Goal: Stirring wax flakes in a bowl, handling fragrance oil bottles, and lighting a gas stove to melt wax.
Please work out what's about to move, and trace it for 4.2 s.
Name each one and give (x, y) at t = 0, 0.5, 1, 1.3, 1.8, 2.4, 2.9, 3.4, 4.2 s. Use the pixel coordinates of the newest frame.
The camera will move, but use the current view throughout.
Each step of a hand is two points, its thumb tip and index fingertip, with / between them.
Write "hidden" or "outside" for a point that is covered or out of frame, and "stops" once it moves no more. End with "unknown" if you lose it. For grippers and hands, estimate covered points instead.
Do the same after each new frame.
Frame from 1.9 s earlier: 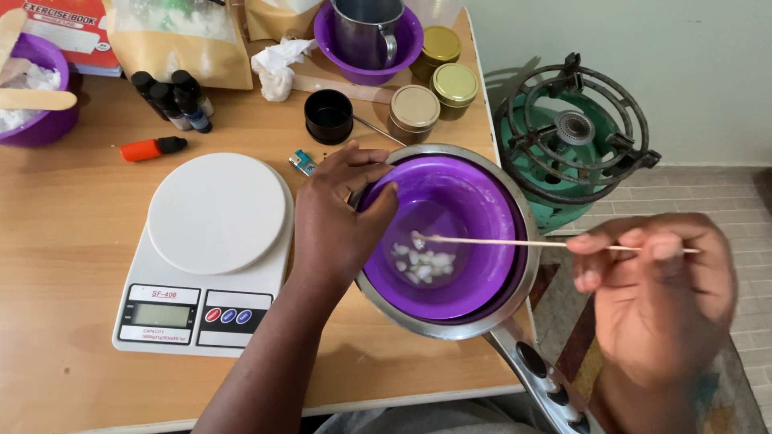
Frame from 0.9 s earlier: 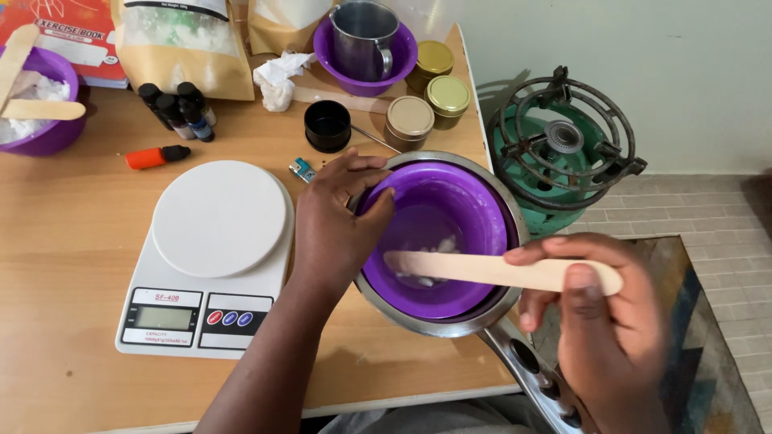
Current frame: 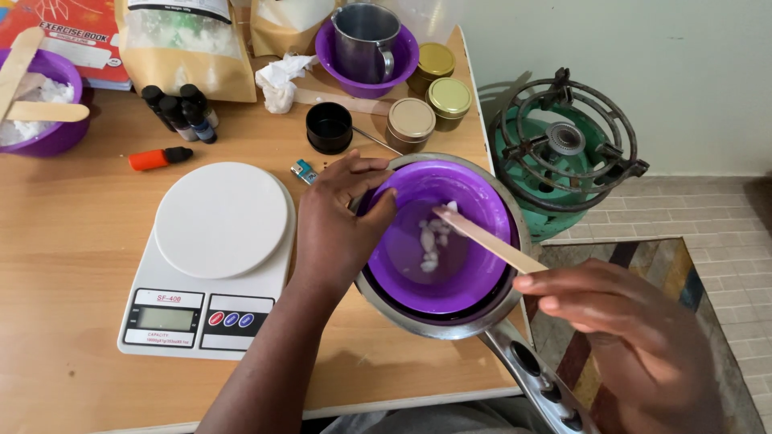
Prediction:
flat wooden stirring stick: (516, 258) (512, 297) (494, 262) (542, 238) (498, 278) (520, 260) (498, 265) (572, 270) (508, 272)
right hand: (585, 306)/(544, 306) (582, 333)/(546, 327) (532, 318)/(515, 305) (608, 253)/(587, 250) (557, 305)/(526, 300) (578, 279)/(560, 272) (557, 288)/(535, 277) (645, 292)/(618, 269) (547, 337)/(528, 331)

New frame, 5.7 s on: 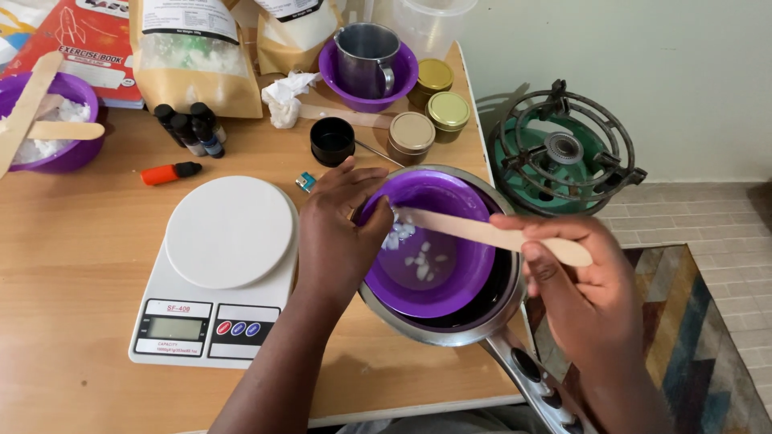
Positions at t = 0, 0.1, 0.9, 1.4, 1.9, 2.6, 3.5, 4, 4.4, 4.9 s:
flat wooden stirring stick: (492, 235) (489, 243) (495, 267) (531, 264) (529, 292) (550, 278) (479, 275) (535, 287) (520, 305) (519, 290)
right hand: (531, 249)/(530, 245) (527, 260)/(517, 257) (537, 290)/(521, 266) (584, 273)/(564, 242) (565, 311)/(533, 271) (583, 301)/(578, 288) (511, 305)/(471, 259) (576, 330)/(559, 311) (560, 329)/(529, 297) (558, 344)/(497, 301)

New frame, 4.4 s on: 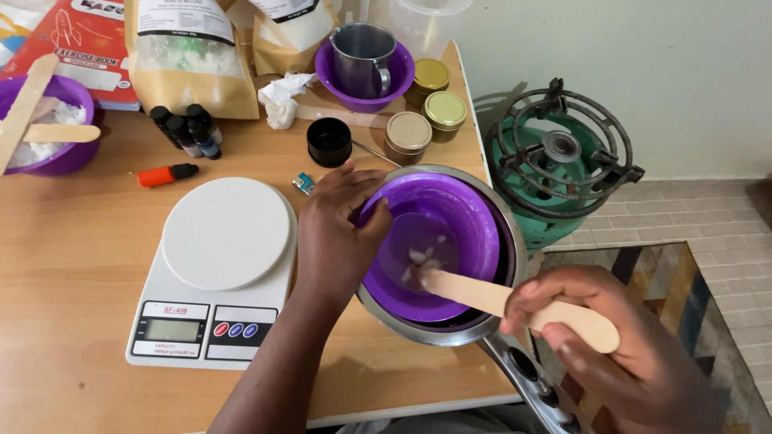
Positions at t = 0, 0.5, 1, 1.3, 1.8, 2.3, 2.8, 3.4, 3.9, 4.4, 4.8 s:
flat wooden stirring stick: (516, 304) (516, 289) (506, 288) (505, 301) (502, 314) (506, 273) (497, 256) (503, 258) (498, 301) (491, 288) (541, 257)
right hand: (556, 328)/(525, 296) (555, 343)/(494, 300) (551, 316)/(531, 277) (549, 320)/(501, 286) (552, 333)/(511, 318) (542, 321)/(516, 310) (524, 290)/(514, 251) (525, 289)/(510, 249) (546, 324)/(516, 313) (525, 302)/(499, 295) (598, 266)/(584, 256)

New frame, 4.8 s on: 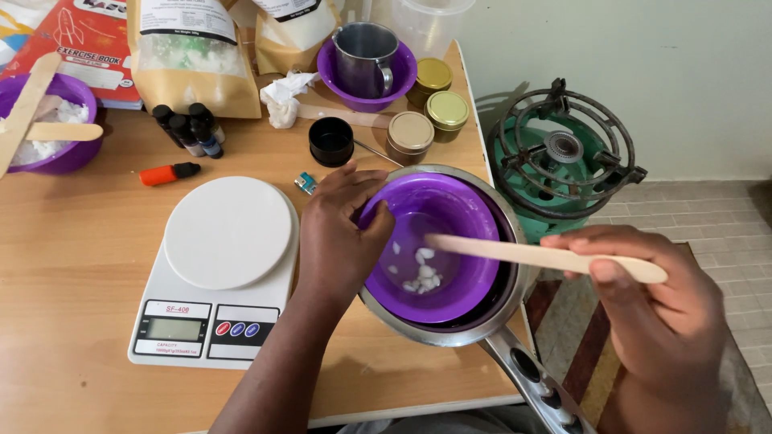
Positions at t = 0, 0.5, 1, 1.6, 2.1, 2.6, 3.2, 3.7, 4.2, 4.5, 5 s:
flat wooden stirring stick: (545, 257) (517, 270) (522, 258) (523, 255) (498, 308) (495, 287) (509, 283) (494, 313) (492, 278) (528, 284) (514, 271)
right hand: (602, 267)/(588, 256) (569, 254)/(548, 253) (591, 253)/(571, 249) (577, 253)/(561, 244) (553, 332)/(525, 339) (537, 294)/(520, 277) (543, 333)/(514, 317) (525, 329)/(513, 308) (538, 334)/(498, 321) (563, 312)/(557, 301) (552, 283)/(544, 270)

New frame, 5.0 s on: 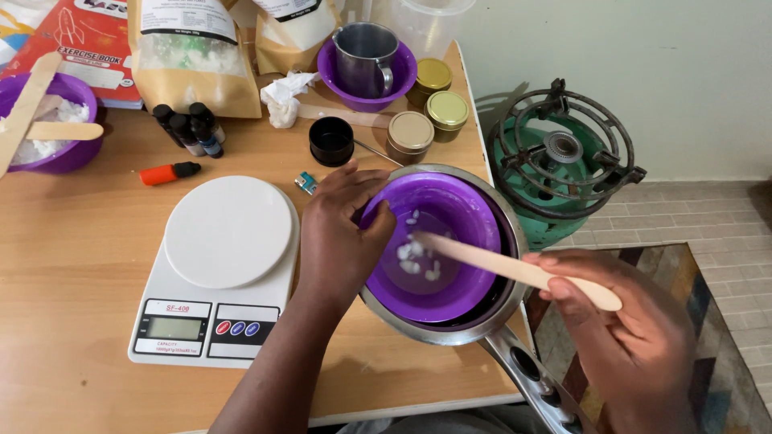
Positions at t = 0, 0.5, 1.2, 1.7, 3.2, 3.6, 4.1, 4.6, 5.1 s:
flat wooden stirring stick: (516, 269) (541, 275) (525, 261) (497, 261) (514, 299) (492, 269) (520, 260) (498, 262) (541, 260)
right hand: (554, 280)/(546, 268) (585, 263)/(571, 257) (572, 280)/(565, 265) (538, 289)/(526, 285) (551, 314)/(529, 297) (531, 321)/(503, 308) (544, 277)/(547, 266) (531, 289)/(526, 289) (602, 260)/(597, 258)

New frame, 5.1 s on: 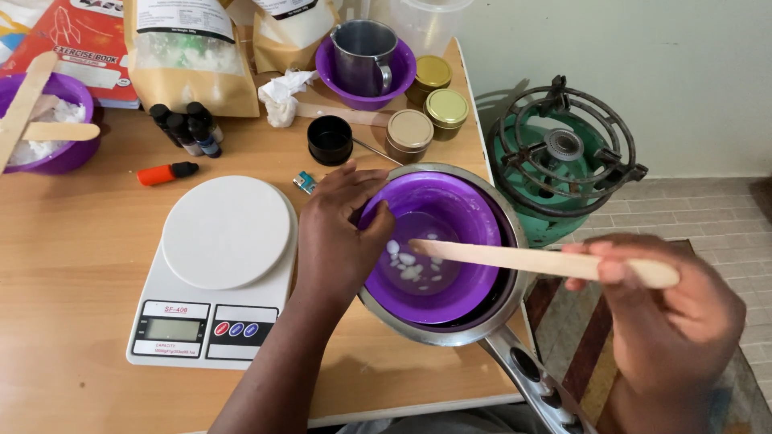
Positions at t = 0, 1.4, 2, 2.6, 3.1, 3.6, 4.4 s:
flat wooden stirring stick: (543, 260) (534, 246) (530, 251) (519, 254) (515, 256) stops
right hand: (605, 261)/(599, 258) (595, 223)/(585, 222) (585, 228)/(577, 226) (576, 231)/(564, 228) stops

